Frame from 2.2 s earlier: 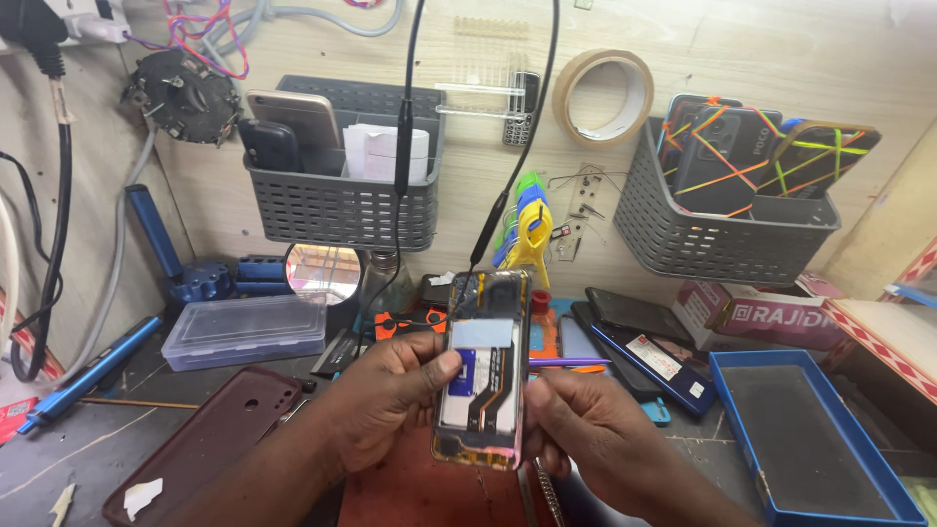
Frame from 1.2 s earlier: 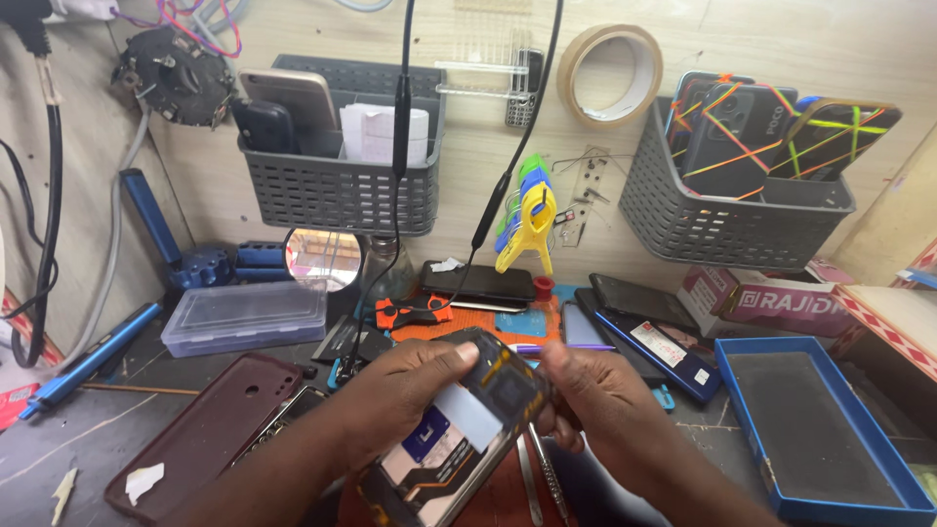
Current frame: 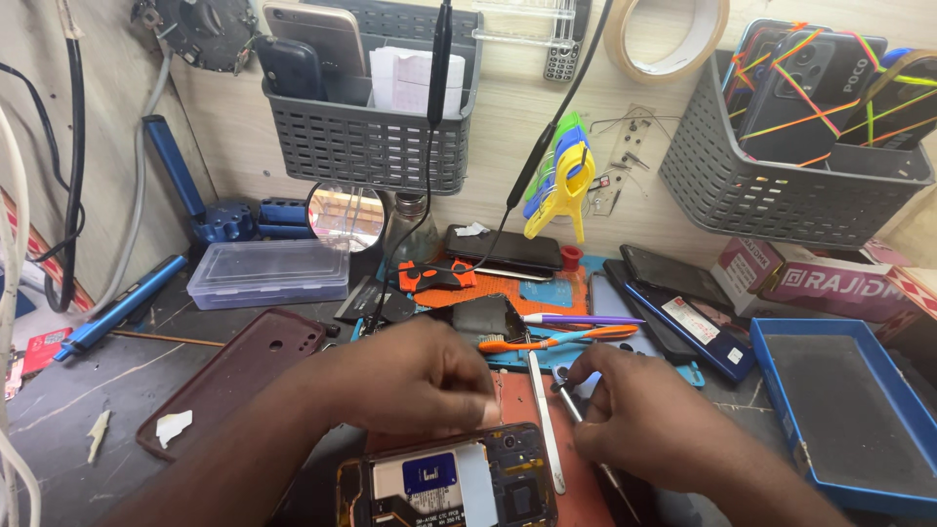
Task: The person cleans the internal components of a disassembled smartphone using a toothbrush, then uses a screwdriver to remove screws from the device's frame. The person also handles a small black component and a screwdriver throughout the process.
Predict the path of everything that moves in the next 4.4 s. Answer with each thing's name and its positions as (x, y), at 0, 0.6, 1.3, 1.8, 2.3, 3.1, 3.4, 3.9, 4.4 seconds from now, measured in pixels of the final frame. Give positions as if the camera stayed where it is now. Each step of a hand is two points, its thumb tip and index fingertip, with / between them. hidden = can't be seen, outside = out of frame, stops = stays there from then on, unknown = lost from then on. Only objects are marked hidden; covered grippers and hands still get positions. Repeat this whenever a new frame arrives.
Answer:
silver precision screwdriver: (589, 436) (574, 358) (532, 351) (541, 342) (575, 338) (558, 352) (567, 366) (557, 384) (548, 390)
left hand: (491, 418)/(476, 422) (462, 302)/(445, 308) (477, 329)/(460, 327) (482, 394)/(472, 365) (494, 388)/(484, 380) (486, 404)/(481, 388) (473, 428)/(459, 391) (473, 444)/(452, 411) (469, 442)/(453, 412)
right hand: (578, 438)/(577, 385) (578, 351)/(579, 295) (540, 357)/(545, 327) (552, 351)/(562, 321) (588, 340)/(605, 309) (568, 361)/(574, 313) (568, 375)/(571, 314) (565, 393)/(551, 344) (536, 410)/(520, 331)

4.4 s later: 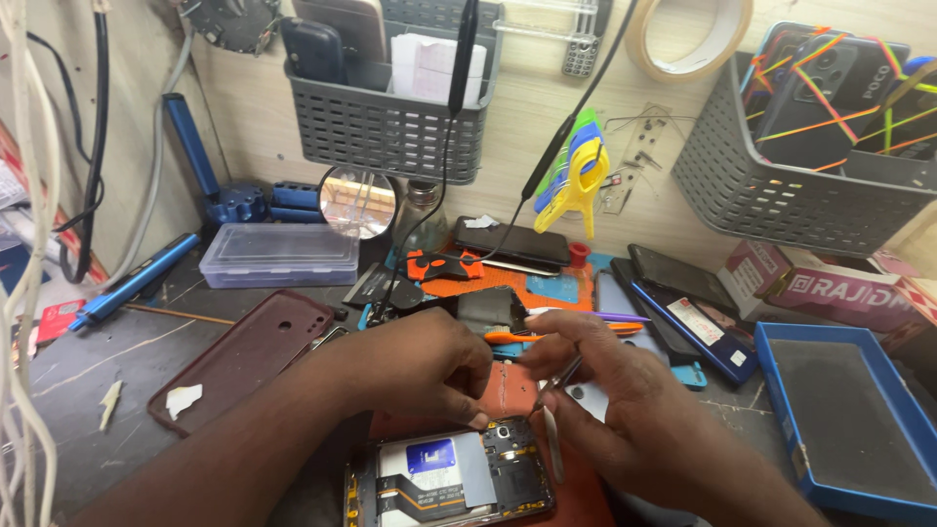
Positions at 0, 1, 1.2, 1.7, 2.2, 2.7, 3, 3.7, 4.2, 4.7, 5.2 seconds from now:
silver precision screwdriver: (561, 381) (547, 378) (550, 381) (555, 379) (558, 375) (582, 343) stops
left hand: (476, 431)/(461, 401) (480, 429)/(462, 400) (476, 432)/(456, 401) (478, 431)/(463, 400) (479, 431)/(464, 402) (477, 352)/(459, 338) (481, 359)/(467, 340) (501, 397)/(504, 385) stops
right hand: (546, 401)/(533, 323) (530, 404)/(523, 350) (526, 402)/(526, 326) (533, 395)/(535, 334) (539, 392)/(550, 336) (569, 348)/(577, 308) (559, 352)/(565, 309) (571, 347)/(583, 301) (569, 350)/(583, 303) (564, 356)/(579, 308) (563, 357)/(574, 299)

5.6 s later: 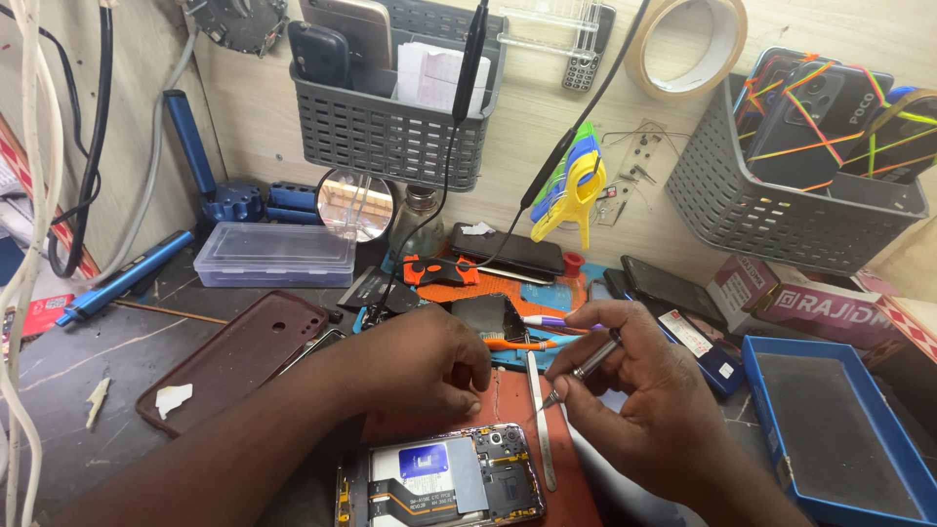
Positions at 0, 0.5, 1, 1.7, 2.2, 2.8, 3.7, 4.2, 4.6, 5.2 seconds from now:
silver precision screwdriver: (578, 375) (555, 399) (548, 400) (553, 404) (588, 353) (595, 340) (590, 339) (582, 344) (533, 408) (517, 428)
left hand: (471, 413)/(472, 390) (469, 426)/(468, 404) (452, 377)/(455, 364) (461, 395)/(459, 390) (479, 346)/(475, 337) (510, 390)/(531, 314) (515, 384)/(535, 314) (514, 362)/(528, 303) (485, 280)/(475, 260) (491, 296)/(479, 275)
right hand: (565, 388)/(571, 321) (545, 416)/(542, 353) (531, 428)/(526, 360) (530, 424)/(526, 377) (573, 371)/(585, 307) (581, 345)/(605, 286) (573, 345)/(597, 291) (559, 358)/(582, 295) (519, 431)/(517, 364) (501, 456)/(499, 381)

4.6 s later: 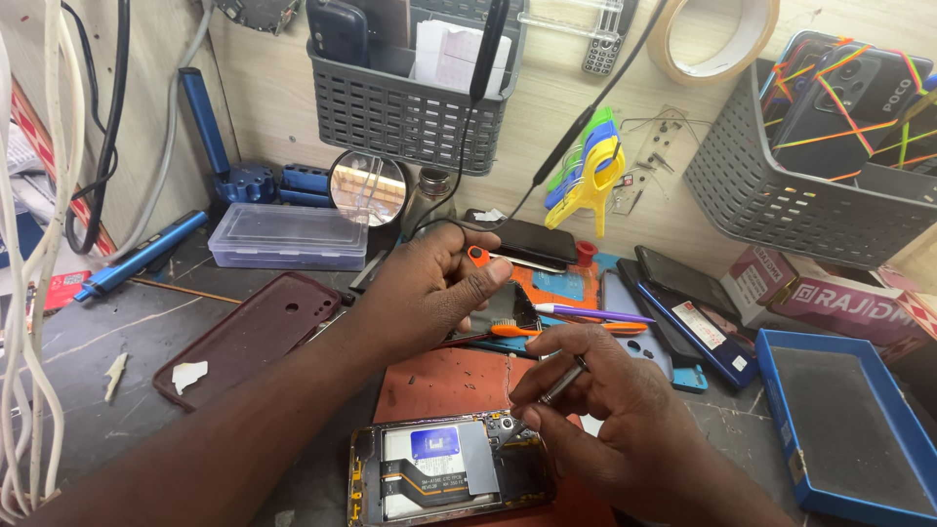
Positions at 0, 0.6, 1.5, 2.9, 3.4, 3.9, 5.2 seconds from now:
silver precision screwdriver: (549, 395) (532, 414) (531, 407) (615, 329) (619, 335) (592, 353) (518, 391)
left hand: (504, 265)/(492, 245) (509, 282)/(495, 261) (452, 372)/(458, 369) (515, 339)/(537, 284) (516, 343)/(533, 289) (484, 318)/(509, 266) (477, 310)/(493, 273)
right hand: (535, 417)/(534, 351) (516, 442)/(516, 367) (516, 444)/(512, 360) (599, 347)/(637, 290) (600, 352)/(639, 296) (578, 373)/(607, 299) (509, 417)/(512, 348)

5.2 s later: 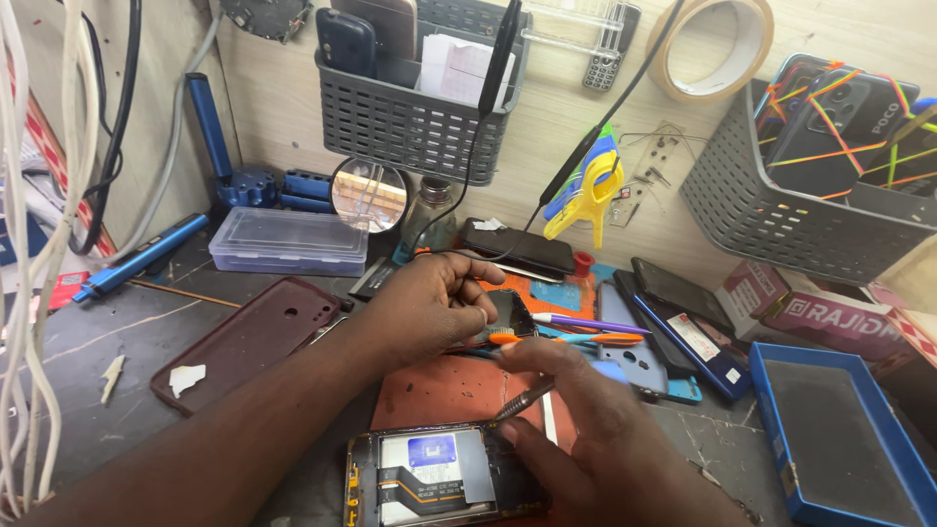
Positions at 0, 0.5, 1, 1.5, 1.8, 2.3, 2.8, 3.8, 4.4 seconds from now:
silver precision screwdriver: (523, 401) (521, 397) (526, 386) (524, 384) (524, 384) (528, 386) (598, 327) stops
left hand: (483, 319)/(499, 283) (485, 318)/(501, 284) (469, 346)/(479, 336) (449, 386)/(458, 387) (452, 384)/(445, 380) (490, 350)/(494, 325) (499, 340)/(513, 284) (505, 341)/(518, 286) (504, 346)/(522, 284)
right hand: (514, 426)/(517, 358) (504, 414)/(512, 358) (498, 404)/(510, 362) (504, 409)/(504, 352) (507, 410)/(507, 353) (522, 403)/(523, 346) (581, 349)/(618, 292) (578, 351)/(618, 301) (575, 352)/(617, 301)

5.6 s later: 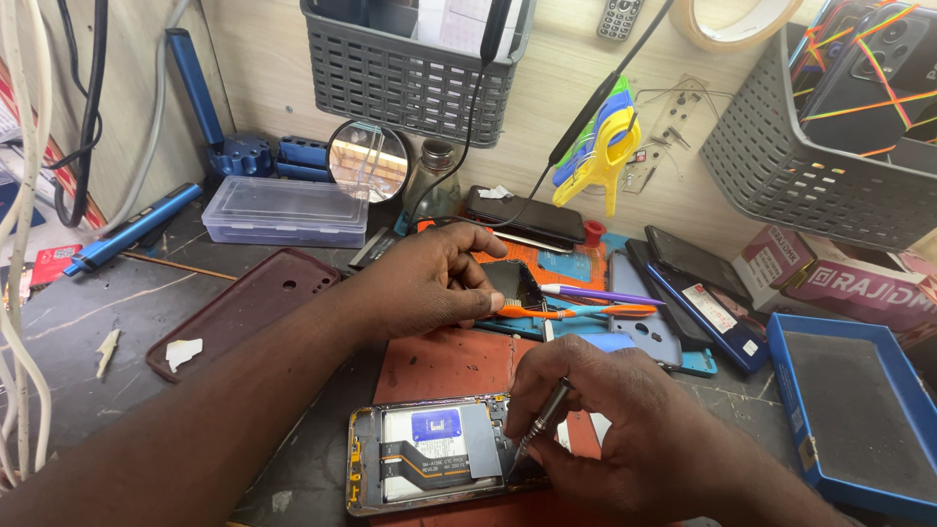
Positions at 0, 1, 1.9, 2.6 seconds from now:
silver precision screwdriver: (542, 420) (542, 437) (534, 443) (631, 325)
left hand: (499, 300)/(499, 251) (483, 293)/(485, 263) (483, 326)/(482, 317) (516, 328)/(541, 265)
right hand: (535, 451)/(522, 400) (550, 465)/(518, 427) (548, 471)/(529, 423) (618, 346)/(660, 285)

